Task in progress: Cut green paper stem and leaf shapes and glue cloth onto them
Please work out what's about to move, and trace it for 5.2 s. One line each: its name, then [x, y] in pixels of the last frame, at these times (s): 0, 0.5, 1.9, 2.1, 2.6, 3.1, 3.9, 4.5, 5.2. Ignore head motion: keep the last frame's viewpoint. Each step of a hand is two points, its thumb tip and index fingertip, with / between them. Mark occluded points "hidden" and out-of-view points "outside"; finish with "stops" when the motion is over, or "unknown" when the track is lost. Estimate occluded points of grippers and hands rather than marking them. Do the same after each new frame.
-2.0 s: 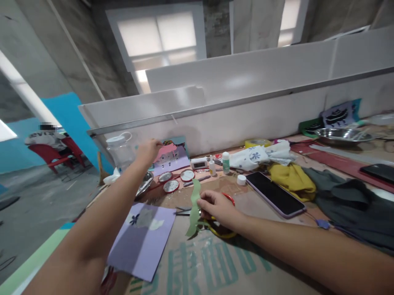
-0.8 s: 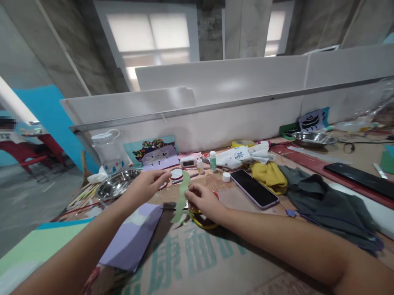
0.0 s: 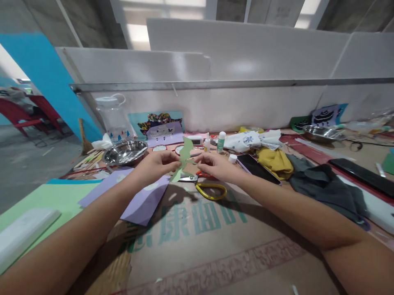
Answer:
wavy light green paper piece: [184, 158] [177, 149] [164, 138] [168, 140] [181, 154] [186, 157] stops
scissors with red and yellow handles: [202, 183] [200, 182] [204, 175] [204, 175] [204, 178] stops
left hand: [183, 165]/[180, 166] [180, 156]/[175, 159] [171, 145]/[163, 151] [174, 146]/[167, 153] [187, 158]/[179, 161] [190, 164]/[185, 168] [191, 166]/[184, 170] [191, 164]/[186, 169] [189, 159]/[187, 167]
right hand: [198, 166]/[194, 166] [208, 189]/[196, 179] [200, 183]/[193, 175] [196, 181]/[192, 175] [190, 184]/[192, 178] [191, 183]/[190, 177] [191, 185]/[190, 178] [191, 184]/[191, 179] [191, 186]/[196, 184]

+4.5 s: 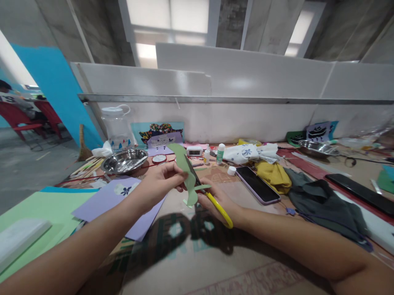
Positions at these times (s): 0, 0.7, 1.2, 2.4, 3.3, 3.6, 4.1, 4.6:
wavy light green paper piece: [187, 172] [187, 171] [186, 171] [185, 169] [184, 169] [184, 168] [171, 156] [185, 174]
scissors with red and yellow handles: [204, 191] [204, 190] [204, 190] [204, 191] [204, 191] [204, 190] [203, 182] [206, 179]
left hand: [192, 176]/[186, 180] [190, 171]/[188, 178] [189, 172]/[188, 178] [187, 171]/[186, 179] [188, 172]/[188, 182] [188, 172]/[187, 182] [180, 162]/[176, 165] [188, 179]/[188, 179]
right hand: [191, 197]/[190, 191] [191, 198]/[196, 196] [191, 199]/[194, 196] [194, 195]/[193, 194] [188, 196]/[193, 190] [190, 195]/[192, 190] [195, 183]/[195, 185] [194, 188]/[194, 174]

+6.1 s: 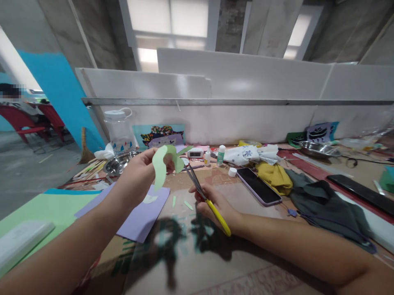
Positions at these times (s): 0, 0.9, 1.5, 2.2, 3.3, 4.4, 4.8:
wavy light green paper piece: [164, 159] [187, 180] [182, 173] [183, 163] [186, 170] [185, 167] [181, 173]
left hand: [177, 160]/[168, 161] [190, 174]/[181, 172] [194, 176]/[188, 182] [191, 170]/[183, 181] [192, 172]/[186, 183] [190, 173]/[188, 184] [196, 176]/[190, 184]

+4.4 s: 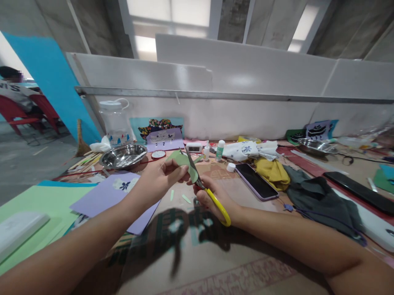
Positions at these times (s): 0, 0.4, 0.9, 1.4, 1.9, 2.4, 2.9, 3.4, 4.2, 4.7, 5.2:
wavy light green paper piece: [183, 161] [180, 166] [171, 159] [176, 164] [210, 182] [230, 196] [228, 197] [215, 173] stops
scissors with red and yellow handles: [204, 188] [205, 187] [203, 178] [214, 176] stops
small green paper strips: [187, 199] [187, 199] [187, 199] [187, 199] [187, 199] [187, 199] [187, 199] [196, 178] [196, 185] [196, 186] [195, 189]
left hand: [189, 167]/[187, 178] [195, 170]/[189, 178] [181, 158]/[179, 166] [186, 177]/[178, 183] [212, 198]/[203, 202] [191, 183]/[199, 184] [198, 185]/[199, 188] [194, 180]/[191, 184] [184, 196]/[189, 196] [186, 193]/[186, 198] [185, 194]/[192, 193]
right hand: [197, 193]/[190, 186] [196, 193]/[190, 186] [196, 182]/[190, 180] [215, 181]/[209, 175] [205, 177]/[195, 157] [205, 170]/[201, 169] [203, 175]/[199, 172] [194, 181]/[190, 178] [195, 180]/[197, 181] [194, 181]/[197, 182] [190, 188]/[195, 187]

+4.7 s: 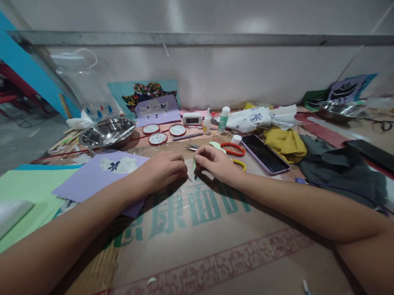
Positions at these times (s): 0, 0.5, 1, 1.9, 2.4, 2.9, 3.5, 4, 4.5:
small green paper strips: [194, 165] [192, 169] [192, 173] [189, 164] [190, 165] [189, 163] stops
left hand: [184, 171]/[185, 176] [182, 174]/[191, 171] [185, 175]/[193, 172] [186, 163]/[184, 168] [189, 166]/[190, 170] [187, 162]/[185, 167] [167, 174]/[176, 168] [169, 170]/[174, 169] [169, 170]/[173, 170]
right hand: [193, 158]/[196, 158] [187, 167]/[194, 165] [189, 169]/[192, 164] [189, 166]/[194, 164] [189, 169]/[194, 164] [190, 166]/[190, 166] [192, 162]/[193, 161] stops

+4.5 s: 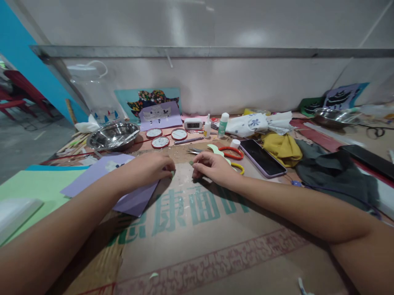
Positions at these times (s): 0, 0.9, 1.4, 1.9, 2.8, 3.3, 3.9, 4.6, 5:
left hand: [170, 172]/[175, 172] [170, 175]/[175, 178] [181, 156]/[183, 156] [184, 167]/[198, 162] [186, 172]/[199, 162] [186, 162]/[184, 164] [189, 166]/[185, 168] [192, 165]/[187, 168] [188, 161]/[184, 167]
right hand: [191, 166]/[193, 165] [191, 166]/[193, 166] [190, 166]/[192, 164] [190, 165]/[190, 167] [191, 169]/[193, 169] [189, 166]/[194, 167] [192, 167]/[188, 171] [191, 169]/[188, 175] [190, 168]/[187, 169]

